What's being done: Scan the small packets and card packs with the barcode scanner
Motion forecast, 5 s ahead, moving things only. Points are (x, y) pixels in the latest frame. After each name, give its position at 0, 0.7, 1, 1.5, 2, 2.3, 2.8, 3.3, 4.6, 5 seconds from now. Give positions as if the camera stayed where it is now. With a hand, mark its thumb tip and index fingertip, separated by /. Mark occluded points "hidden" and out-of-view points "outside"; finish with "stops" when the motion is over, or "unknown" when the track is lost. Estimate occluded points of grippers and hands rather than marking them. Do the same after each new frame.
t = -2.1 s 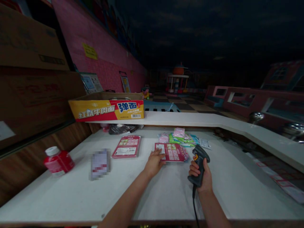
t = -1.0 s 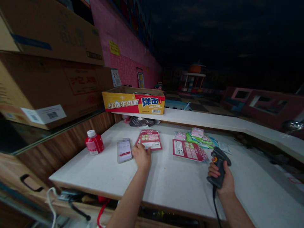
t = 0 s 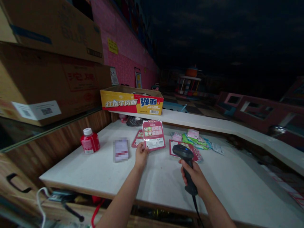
black barcode scanner: (187, 165) (192, 165) (206, 168) (213, 166) (214, 164) (214, 164) (213, 165) (212, 166) (184, 167) (180, 167)
pink card pack: (153, 135) (154, 135) (153, 135) (161, 137) (174, 147) (180, 150) (183, 149) (185, 150) stops
pink card pack: (139, 137) (139, 137) (139, 137) (139, 137) (139, 137) (139, 137) (139, 137) (147, 140) (152, 135) (152, 136)
left hand: (150, 146)/(147, 144) (149, 147)/(147, 145) (149, 146)/(147, 144) (150, 142)/(148, 141) (165, 133)/(163, 137) (172, 150)/(168, 142) (175, 153)/(171, 145) (152, 148)/(150, 148) (146, 143)/(144, 144) (145, 143)/(143, 144)
right hand: (181, 159)/(181, 162) (189, 158)/(187, 163) (209, 162)/(205, 165) (217, 162)/(211, 163) (219, 160)/(211, 162) (219, 159)/(212, 163) (217, 161)/(211, 162) (216, 162)/(210, 162) (179, 161)/(179, 163) (175, 161)/(176, 166)

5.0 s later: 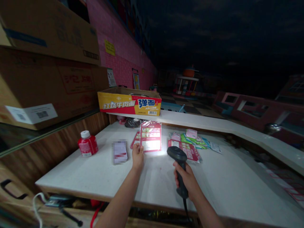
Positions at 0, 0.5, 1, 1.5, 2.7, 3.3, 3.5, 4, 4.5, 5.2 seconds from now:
black barcode scanner: (180, 167) (177, 166) (209, 163) (214, 163) (214, 165) (214, 167) (213, 166) (214, 167) (210, 165) (178, 169)
pink card pack: (151, 137) (150, 135) (149, 135) (163, 148) (184, 149) stops
pink card pack: (136, 139) (136, 139) (136, 139) (136, 139) (136, 139) (145, 141) (146, 141) (148, 142) (151, 144) (150, 138)
left hand: (144, 145)/(142, 146) (143, 144)/(141, 144) (143, 143)/(140, 143) (151, 139)/(151, 142) (162, 150)/(159, 144) (144, 148)/(139, 147) (142, 150)/(139, 147) (142, 147)/(136, 147) (145, 147)/(140, 143) (143, 147)/(140, 143)
right hand: (174, 162)/(175, 166) (173, 160)/(172, 165) (212, 158)/(205, 161) (220, 159)/(212, 159) (218, 161)/(210, 160) (218, 163)/(211, 161) (217, 163)/(210, 161) (218, 163)/(211, 161) (213, 158)/(206, 159) (173, 161)/(173, 167)

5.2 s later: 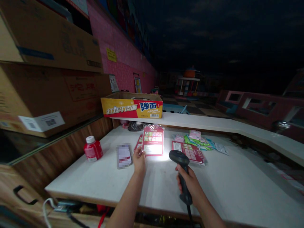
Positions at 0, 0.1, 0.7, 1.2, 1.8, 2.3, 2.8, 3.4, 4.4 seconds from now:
black barcode scanner: (182, 172) (182, 172) (182, 170) (177, 164) (223, 165) (224, 166) (223, 167) (224, 168) (200, 163)
pink card pack: (153, 141) (153, 141) (153, 140) (154, 138) (162, 148) (179, 149) (186, 149) stops
pink card pack: (139, 142) (139, 142) (139, 142) (139, 142) (139, 142) (139, 142) (139, 142) (147, 144) (151, 140)
left hand: (146, 150)/(143, 146) (146, 150)/(143, 146) (146, 150)/(142, 146) (146, 149)/(142, 144) (149, 146)/(147, 147) (168, 137)/(166, 139) (178, 156)/(178, 149) (154, 152)/(153, 152) (150, 148)/(146, 147)
right hand: (176, 164)/(177, 170) (176, 163)/(176, 170) (177, 161)/(177, 168) (173, 156)/(173, 163) (228, 161)/(220, 161) (229, 161)/(221, 161) (228, 161)/(221, 161) (227, 164)/(221, 163) (200, 155)/(196, 161)

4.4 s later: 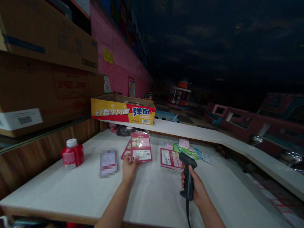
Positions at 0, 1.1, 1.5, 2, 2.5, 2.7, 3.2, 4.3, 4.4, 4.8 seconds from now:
black barcode scanner: (188, 173) (167, 174) (167, 173) (206, 176) (209, 177) (211, 177) (211, 177) (211, 180) stops
pink card pack: (141, 147) (142, 146) (143, 145) (143, 147) (155, 153) (167, 155) (178, 157) (179, 160) stops
pink card pack: (127, 149) (127, 149) (127, 149) (127, 149) (127, 149) (127, 149) (127, 149) (137, 152) (138, 153) (140, 155)
left hand: (139, 156)/(135, 155) (141, 156)/(136, 155) (142, 156)/(137, 154) (143, 155)/(137, 151) (146, 145)/(145, 148) (159, 144)/(157, 149) (169, 167)/(167, 158) (142, 159)/(138, 158) (140, 159)/(133, 158) (141, 163)/(130, 155)
right hand: (188, 165)/(185, 171) (160, 168)/(164, 174) (161, 167)/(163, 173) (206, 170)/(203, 172) (211, 171)/(207, 172) (212, 171)/(209, 172) (213, 172)/(209, 173) (211, 177)/(208, 175) stops

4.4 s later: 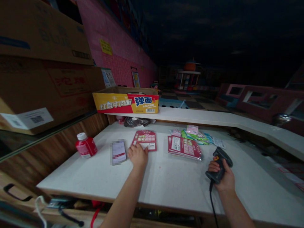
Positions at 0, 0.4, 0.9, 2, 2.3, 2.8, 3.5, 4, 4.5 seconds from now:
black barcode scanner: (220, 164) (219, 164) (212, 163) (172, 164) (176, 163) (215, 164) (220, 164) stops
pink card pack: (146, 141) (148, 143) (149, 137) (147, 135) (146, 136) (147, 135) (173, 141) (182, 146) (191, 145)
left hand: (146, 147)/(140, 146) (148, 151)/(137, 144) (146, 145)/(143, 143) (144, 144)/(142, 140) (144, 144)/(141, 141) (145, 143)/(141, 139) (162, 133)/(160, 135) (175, 152)/(171, 141) (187, 153)/(180, 142)
right hand: (220, 161)/(217, 159) (220, 161)/(218, 159) (210, 157)/(208, 159) (165, 159)/(169, 163) (171, 156)/(173, 161) (216, 158)/(212, 159) (222, 158)/(217, 159) stops

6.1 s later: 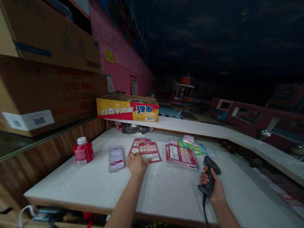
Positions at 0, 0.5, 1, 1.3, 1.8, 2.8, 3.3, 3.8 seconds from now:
black barcode scanner: (209, 175) (192, 170) (181, 177) (178, 178) (179, 176) (216, 174) stops
pink card pack: (149, 152) (151, 152) (151, 143) (150, 143) (149, 142) (163, 150) (173, 155) (177, 154)
left hand: (148, 158)/(138, 156) (147, 159)/(139, 156) (146, 151)/(145, 148) (146, 151)/(144, 147) (146, 150)/(144, 146) (163, 142)/(160, 144) (180, 161)/(179, 154) (190, 167)/(190, 158)
right hand: (209, 170)/(207, 171) (189, 164)/(189, 170) (174, 171)/(176, 173) (170, 172)/(173, 176) (173, 170)/(175, 174) (219, 169)/(214, 173) stops

